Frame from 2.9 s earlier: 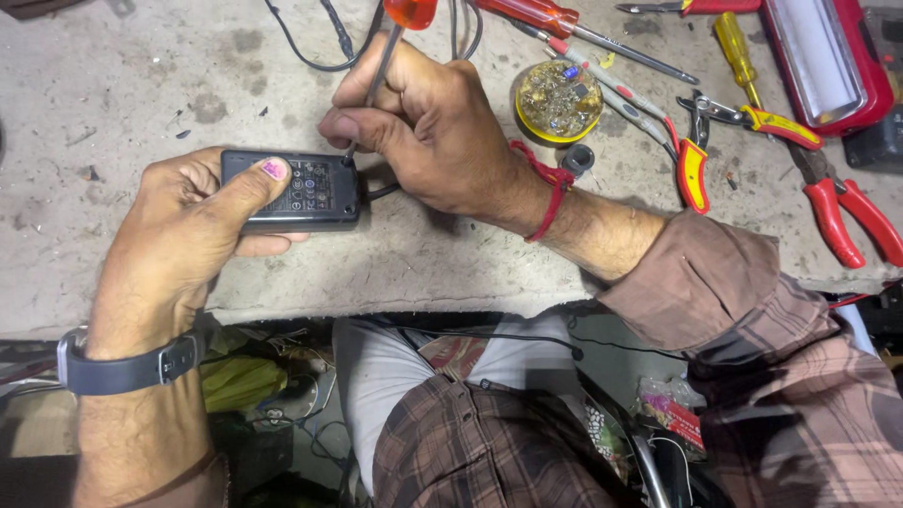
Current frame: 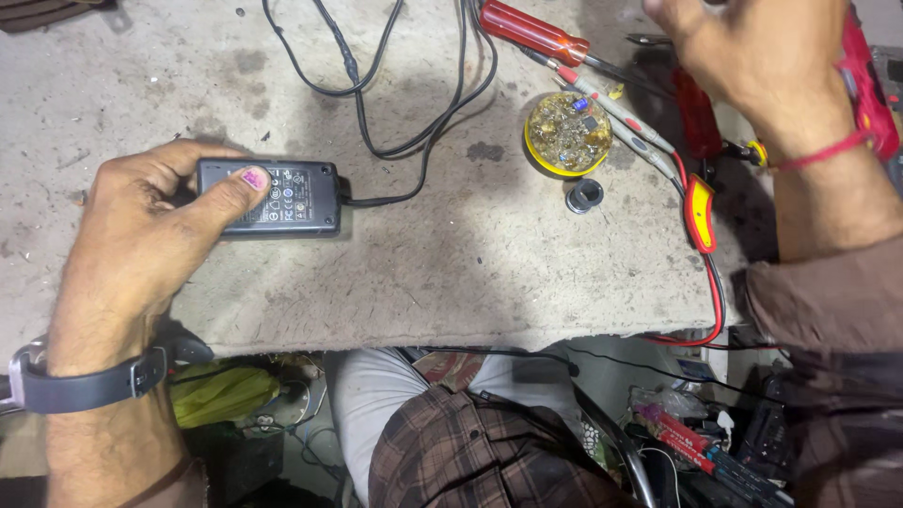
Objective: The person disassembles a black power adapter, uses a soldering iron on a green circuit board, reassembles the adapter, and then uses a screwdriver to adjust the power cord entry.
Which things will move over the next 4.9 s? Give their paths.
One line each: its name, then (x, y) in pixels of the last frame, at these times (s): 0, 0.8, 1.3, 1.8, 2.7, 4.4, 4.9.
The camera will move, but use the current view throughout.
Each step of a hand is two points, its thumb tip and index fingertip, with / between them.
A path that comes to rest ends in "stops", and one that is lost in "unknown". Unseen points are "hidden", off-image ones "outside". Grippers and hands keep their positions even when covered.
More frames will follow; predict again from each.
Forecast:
black power adapter: (269, 198) (285, 202) (254, 187) stops
small black cord strain relief: hidden hidden outside (584, 33) (550, 38) hidden hidden
left hand: (254, 182)/(250, 168) (271, 205)/(247, 177) (382, 136)/(356, 86) (599, 54)/outside (534, 39)/(558, 14) unknown

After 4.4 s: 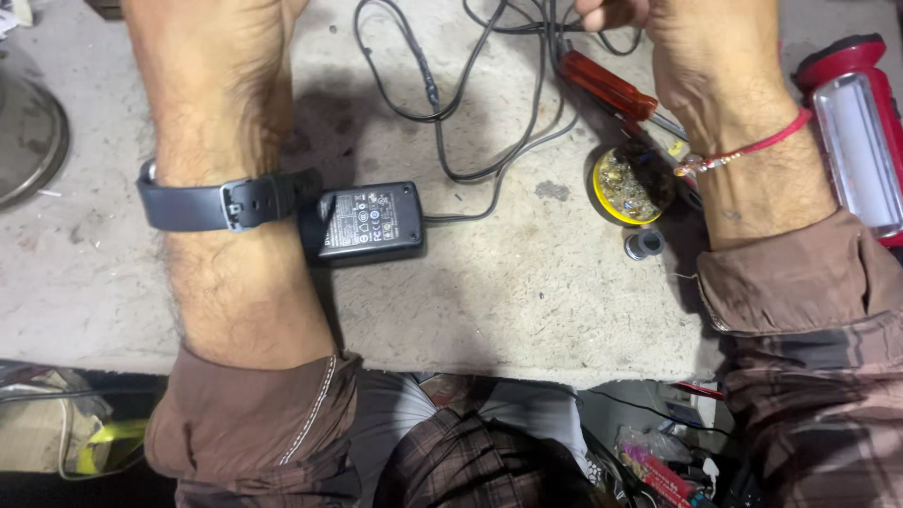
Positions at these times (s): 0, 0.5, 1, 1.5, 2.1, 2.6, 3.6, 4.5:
small black cord strain relief: hidden hidden outside (508, 33) (548, 51) (548, 56) (547, 53) (541, 31)
short piece of black cable: hidden hidden hidden (638, 6) (683, 14) (673, 13) (661, 17) (650, 31)

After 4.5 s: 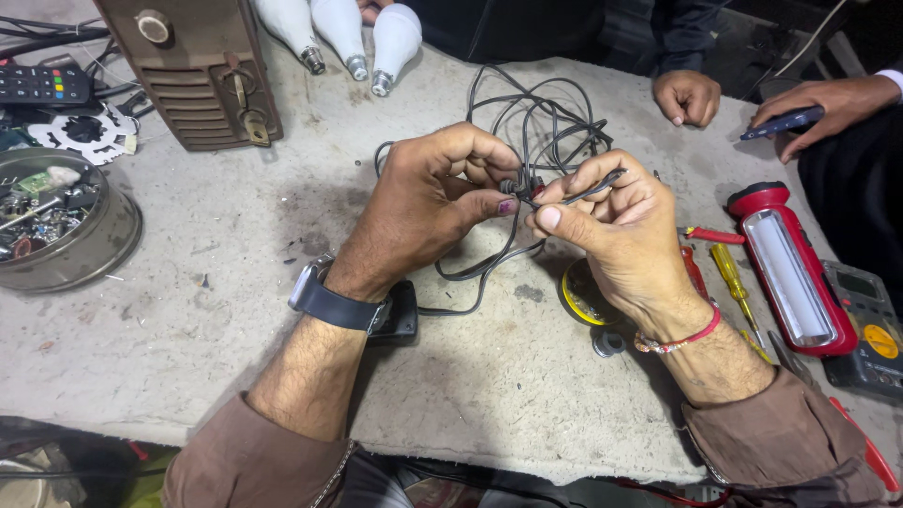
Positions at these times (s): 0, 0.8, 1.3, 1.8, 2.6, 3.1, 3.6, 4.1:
small black cord strain relief: (511, 186) (525, 204) (526, 203) (526, 203) (536, 200) (536, 205) (536, 206) (533, 192)
short piece of black cable: (590, 189) (585, 195) (568, 196) (651, 161) (622, 187) (612, 191) (606, 215) (602, 203)
left hand: (516, 202)/(517, 166) (530, 215)/(535, 171) (515, 218)/(522, 203) (533, 221)/(541, 190) (537, 217)/(553, 185) (536, 222)/(552, 197) (540, 218)/(551, 195) (538, 209)/(545, 178)
right hand: (553, 209)/(573, 183) (547, 198)/(540, 207) (543, 197)/(538, 211) (630, 169)/(649, 191) (578, 204)/(593, 186) (570, 208)/(588, 188) (558, 207)/(580, 202) (561, 206)/(560, 190)

